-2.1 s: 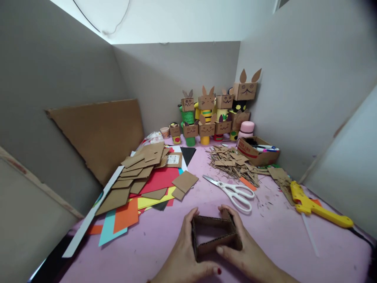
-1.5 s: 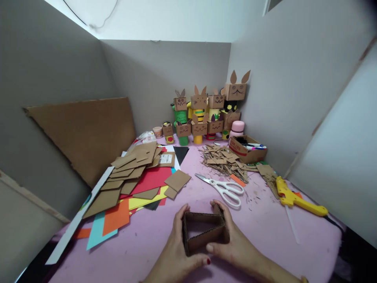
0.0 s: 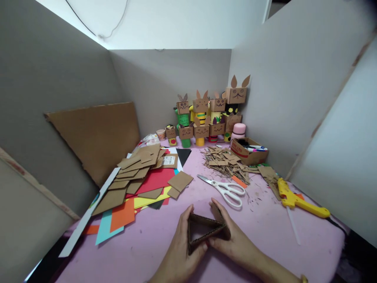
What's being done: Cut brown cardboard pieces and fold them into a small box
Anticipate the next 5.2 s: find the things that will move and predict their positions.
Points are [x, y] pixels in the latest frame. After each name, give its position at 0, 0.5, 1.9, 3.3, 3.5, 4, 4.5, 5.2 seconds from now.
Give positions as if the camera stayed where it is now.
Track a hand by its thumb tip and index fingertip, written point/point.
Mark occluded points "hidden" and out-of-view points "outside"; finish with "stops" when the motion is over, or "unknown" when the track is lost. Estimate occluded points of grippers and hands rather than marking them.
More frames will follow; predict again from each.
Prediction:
stack of brown cardboard rectangles: [207, 232] [207, 232] [208, 233] [207, 221] [207, 222] [207, 220] [208, 234] [210, 239]
left hand: [205, 240]/[191, 209] [201, 236]/[195, 210] [204, 237]/[192, 209] [198, 221]/[197, 208] [198, 222]/[197, 208] [196, 217]/[194, 203] [208, 244]/[199, 220] [187, 231]/[193, 214]
right hand: [208, 240]/[213, 201] [209, 239]/[210, 203] [213, 236]/[210, 204] [213, 209]/[211, 211] [211, 206]/[209, 206] [214, 222]/[205, 217] [218, 225]/[210, 223] [228, 237]/[212, 227]

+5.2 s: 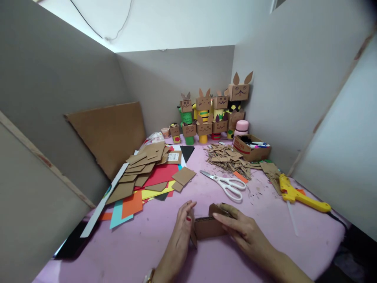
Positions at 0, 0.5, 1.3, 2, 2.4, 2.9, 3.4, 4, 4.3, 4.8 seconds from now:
stack of brown cardboard rectangles: [209, 226] [210, 227] [212, 226] [214, 229] [216, 213] [205, 200] [207, 200] [190, 188] [205, 194] [202, 206]
small brown cardboard square: hidden hidden hidden hidden [188, 209] [186, 202] [188, 201] [177, 196] [188, 203] hidden
left hand: [188, 218]/[195, 204] [198, 225]/[200, 207] [202, 226]/[201, 220] [201, 226]/[205, 225] [186, 198]/[183, 190] [190, 190]/[191, 185] [194, 196]/[192, 187] [179, 186]/[173, 179] [187, 189]/[187, 182] [189, 190]/[193, 186]
right hand: [227, 225]/[211, 216] [224, 230]/[211, 219] [223, 231]/[219, 203] [220, 236]/[219, 213] [222, 210]/[217, 205] [211, 192]/[205, 188] [214, 188]/[208, 185] [211, 199]/[209, 193] [215, 188]/[212, 192] [209, 194]/[215, 205]

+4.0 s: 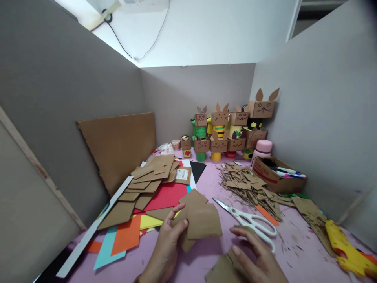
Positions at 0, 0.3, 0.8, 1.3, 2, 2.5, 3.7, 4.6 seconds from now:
stack of brown cardboard rectangles: [203, 221] [223, 236] [220, 257] [217, 253] [217, 241] [217, 234] [249, 240] [249, 232]
small brown cardboard square: [185, 230] [201, 246] hidden hidden hidden hidden [193, 217] [186, 193]
brown cardboard rectangle: [225, 271] outside outside outside outside outside outside [183, 218]
left hand: [190, 218]/[181, 204] [201, 227]/[199, 212] [203, 229]/[207, 220] [215, 244]/[207, 218] [212, 238]/[207, 227] [215, 236]/[217, 231] [191, 217]/[190, 206] [185, 217]/[181, 210]
right hand: [233, 246]/[228, 233] [238, 230]/[232, 233] [230, 239]/[238, 257] [224, 250]/[224, 255] [229, 245]/[222, 234] [230, 237]/[225, 237] [261, 223]/[261, 225] [265, 216]/[265, 221]

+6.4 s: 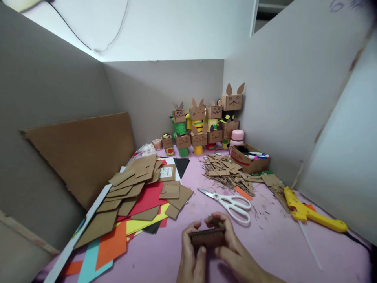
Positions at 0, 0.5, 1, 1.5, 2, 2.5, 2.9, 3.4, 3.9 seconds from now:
stack of brown cardboard rectangles: [207, 238] [206, 238] [206, 235] [198, 224] [205, 232] [209, 235] [210, 235] [204, 231] [204, 230]
left hand: [201, 240]/[197, 228] [201, 244]/[197, 232] [201, 241]/[198, 229] [196, 230]/[192, 210] [201, 236]/[198, 222] [203, 264]/[187, 233] [196, 250]/[186, 228] [197, 232]/[197, 225] [198, 231]/[196, 224]
right hand: [220, 253]/[212, 218] [223, 255]/[210, 223] [218, 246]/[211, 220] [220, 235]/[213, 218] [218, 232]/[212, 223] [216, 234]/[213, 226] [220, 236]/[217, 226] [218, 230]/[221, 227] [224, 235]/[219, 238]

